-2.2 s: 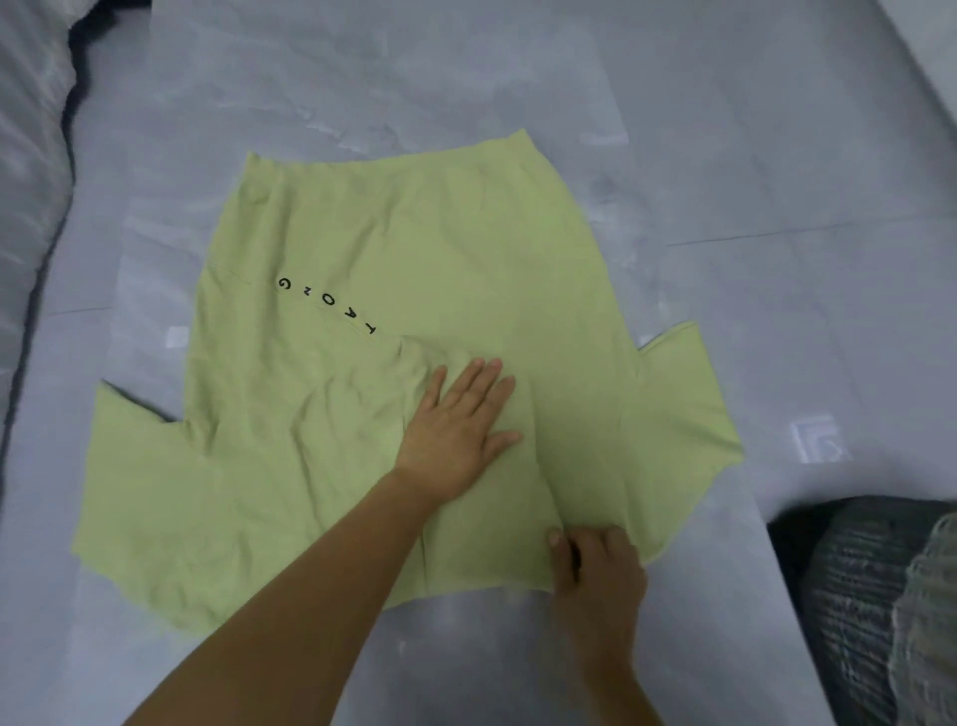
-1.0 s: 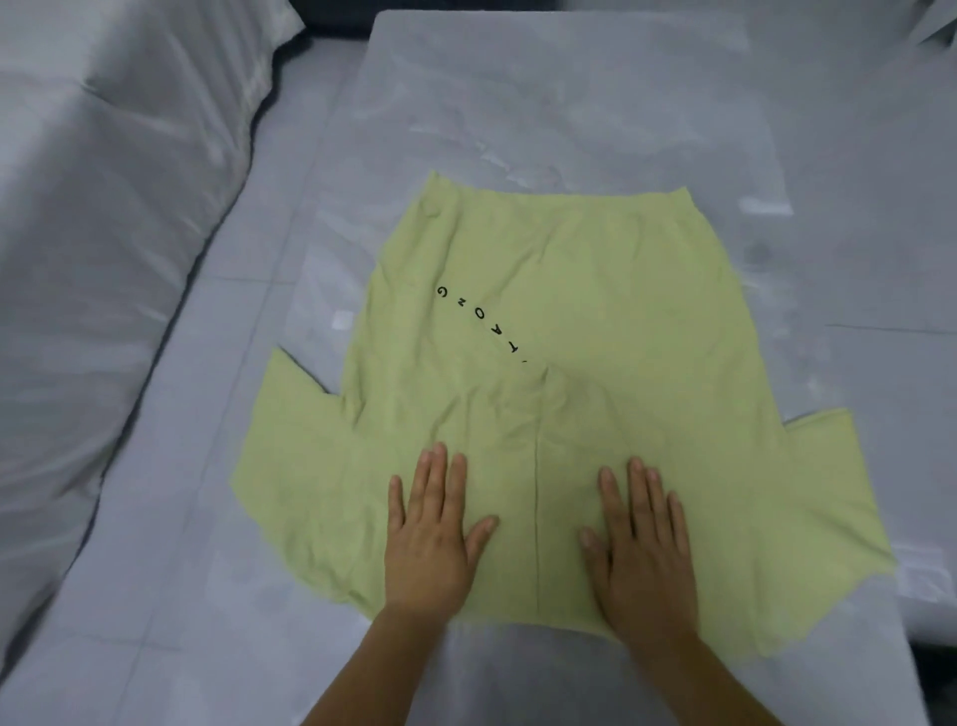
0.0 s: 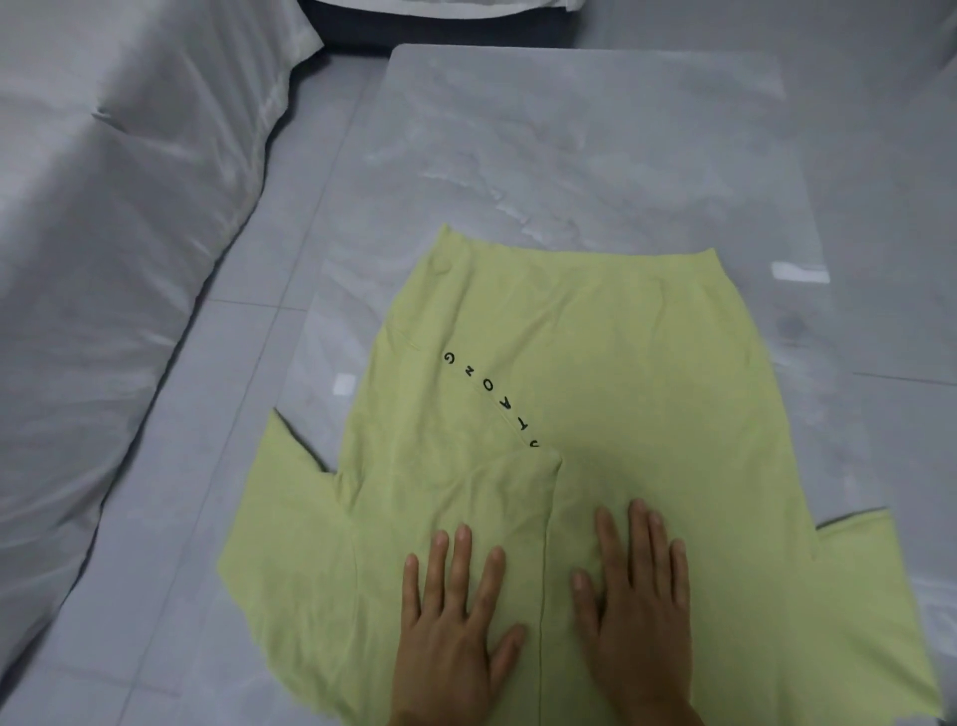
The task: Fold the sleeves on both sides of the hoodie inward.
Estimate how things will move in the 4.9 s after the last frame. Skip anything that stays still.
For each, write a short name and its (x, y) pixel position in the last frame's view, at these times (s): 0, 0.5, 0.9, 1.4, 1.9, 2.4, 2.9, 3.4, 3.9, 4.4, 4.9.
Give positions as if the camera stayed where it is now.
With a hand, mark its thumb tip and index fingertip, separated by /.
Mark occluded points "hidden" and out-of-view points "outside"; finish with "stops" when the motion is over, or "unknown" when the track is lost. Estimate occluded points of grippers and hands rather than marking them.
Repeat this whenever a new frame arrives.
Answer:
light green hoodie: (568, 479) (573, 490) (572, 502) (569, 499) (561, 504) (551, 548) (575, 475) (573, 495) (581, 491) (580, 487) (579, 480)
left hand: (518, 628)/(492, 543) (514, 614)/(491, 546) (194, 561)/(179, 581) (216, 492)/(235, 483) (96, 472)/(210, 472) outside/(69, 395) (662, 622)/(614, 501) (457, 654)/(417, 572) (446, 548)/(424, 495) (400, 446)/(384, 490) (372, 432)/(369, 470)
right hand: (586, 556)/(610, 508) (585, 558)/(607, 511) (584, 562)/(608, 512) (582, 562)/(609, 512) (586, 559)/(609, 512) (590, 565)/(603, 510) (781, 488)/(666, 459) (780, 490)/(748, 484) (758, 379)/(720, 357) (736, 362)/(713, 336) (674, 317)/(674, 298)

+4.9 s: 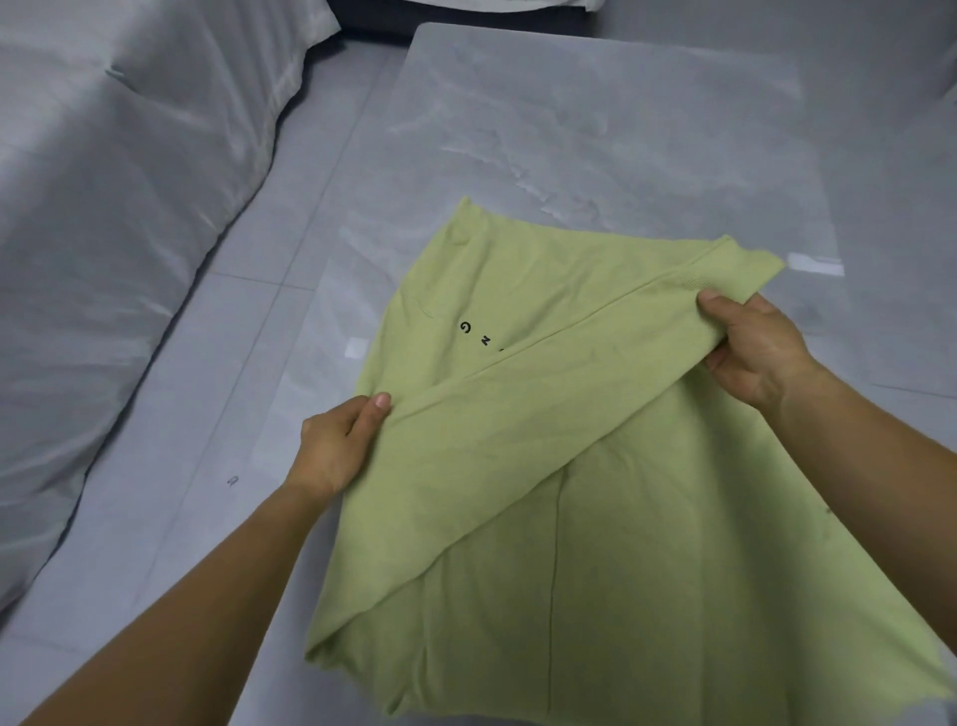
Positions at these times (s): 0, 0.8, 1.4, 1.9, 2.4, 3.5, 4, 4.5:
light green hoodie: (586, 461) (581, 440) (577, 446) (563, 463) (544, 467) (546, 460) stops
left hand: (386, 393)/(379, 434) (381, 396)/(370, 435) (466, 475)/(443, 433) (464, 472)/(429, 426) (648, 529)/(618, 467) (472, 387)/(501, 403) (483, 332)/(498, 337) (454, 334)/(447, 333)
right hand: (700, 289)/(701, 269) (648, 285)/(646, 274) (582, 323)/(608, 283) (738, 399)/(758, 368) (929, 618)/(890, 628) (666, 612)/(664, 544) (769, 603)/(752, 532) (688, 491)/(706, 451)

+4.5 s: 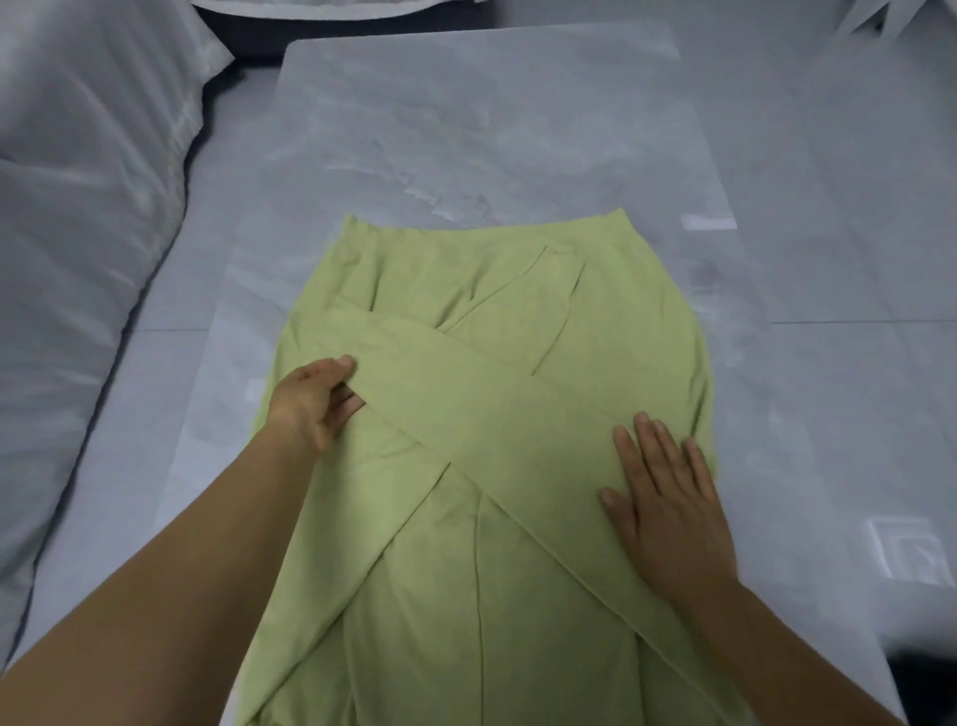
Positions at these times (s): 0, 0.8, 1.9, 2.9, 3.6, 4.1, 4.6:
light green hoodie: (490, 464) (497, 459) (484, 478) (496, 469) (486, 472) (485, 469) (454, 458)
left hand: (352, 358)/(346, 359) (339, 492)/(285, 474) (255, 552)/(229, 542) (283, 452)/(240, 451) (389, 458)/(372, 398) (275, 496)/(227, 493) (291, 525)/(254, 479)
right hand: (604, 475)/(623, 429) (606, 472)/(624, 433) (559, 503)/(573, 457) (315, 610)/(343, 525) (535, 487)/(561, 449) (434, 435)/(456, 402) (255, 381)/(315, 336)

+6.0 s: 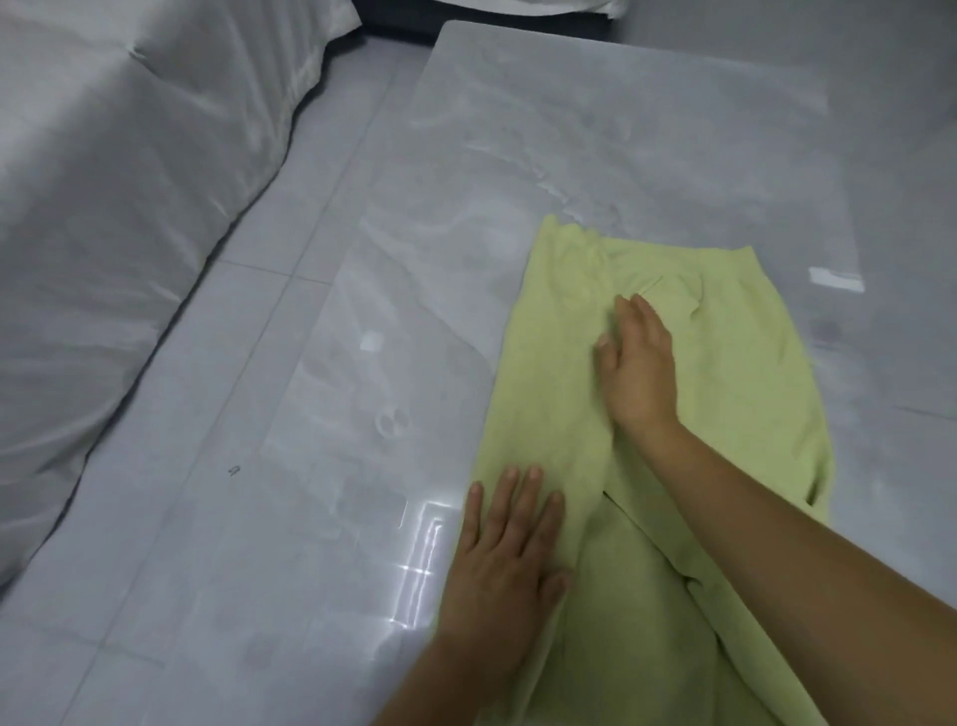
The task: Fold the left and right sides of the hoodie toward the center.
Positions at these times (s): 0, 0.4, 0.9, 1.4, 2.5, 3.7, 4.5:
light green hoodie: (658, 479) (652, 470) (649, 490) (655, 493) (609, 473) (592, 466) (587, 452)
left hand: (568, 565)/(555, 498) (585, 555)/(559, 495) (622, 517)/(592, 487) (788, 416)/(743, 393) (613, 314)/(614, 311) (673, 377)/(664, 324) (556, 278)/(515, 254)
right hand: (607, 332)/(621, 298) (538, 363)/(562, 316) (717, 488)/(712, 473) (767, 602)/(773, 621) (626, 631)/(633, 581) (627, 560)/(627, 510) (699, 322)/(721, 313)

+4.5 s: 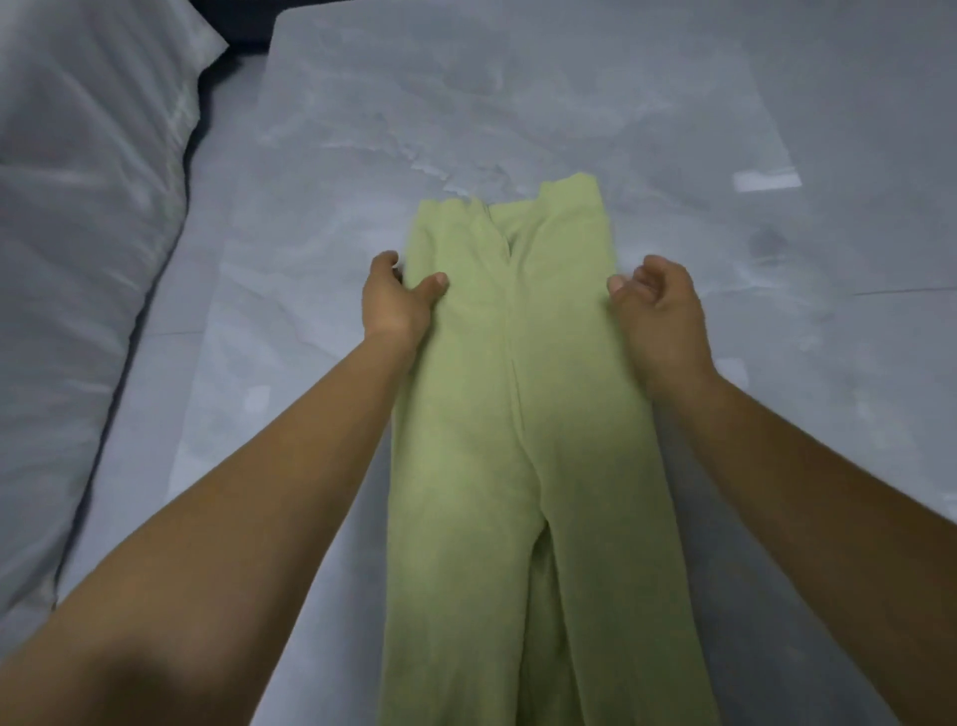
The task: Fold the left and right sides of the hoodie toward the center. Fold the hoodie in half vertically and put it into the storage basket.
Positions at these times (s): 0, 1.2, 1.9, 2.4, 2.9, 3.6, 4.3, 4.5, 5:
light green hoodie: (531, 457) (542, 565) (534, 625) (537, 625) (539, 659) (537, 627) stops
left hand: (444, 270)/(398, 255) (409, 429)/(393, 397) outside/(419, 694) outside/(423, 725) (370, 552)/(361, 507) (509, 519)/(475, 431) (409, 675)/(372, 680) (390, 689)/outside (410, 664)/(349, 658)
right hand: (611, 278)/(639, 259) (634, 429)/(638, 403) outside/(631, 687) (685, 710)/(706, 680) (666, 585)/(679, 516) (559, 484)/(567, 418) (692, 705)/(706, 704) (706, 686)/(723, 720) (682, 671)/(725, 660)

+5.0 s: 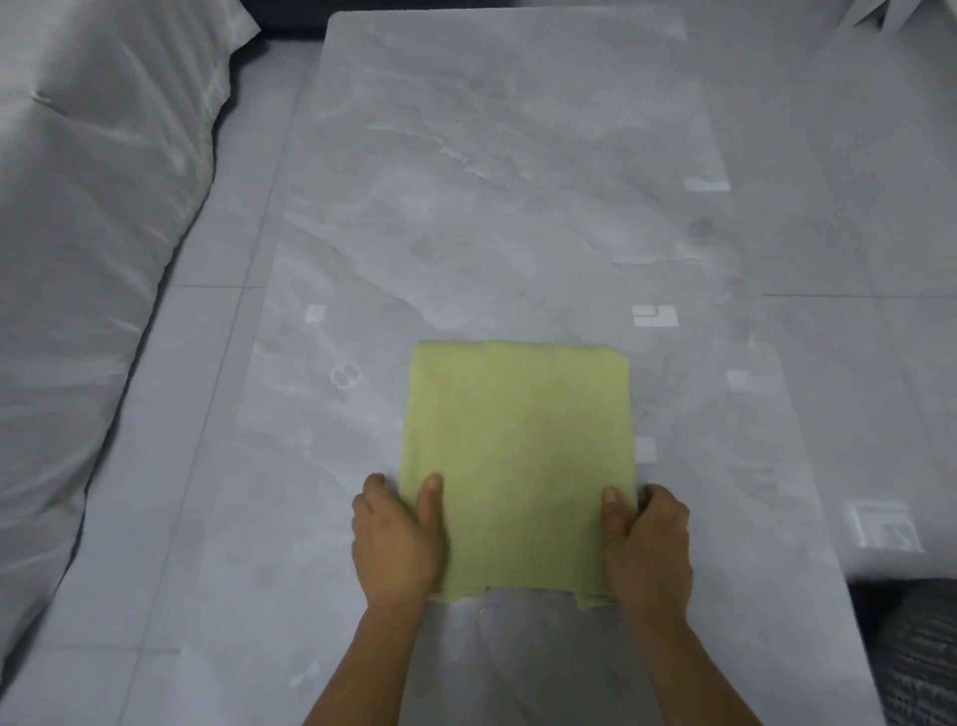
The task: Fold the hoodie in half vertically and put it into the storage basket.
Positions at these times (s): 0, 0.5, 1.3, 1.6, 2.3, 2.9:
light green hoodie: (519, 467) (524, 506) outside outside outside outside
left hand: (430, 483)/(384, 487) (446, 542)/(449, 536) outside outside outside outside
right hand: (611, 492)/(641, 495) (611, 534)/(608, 542) outside outside outside outside

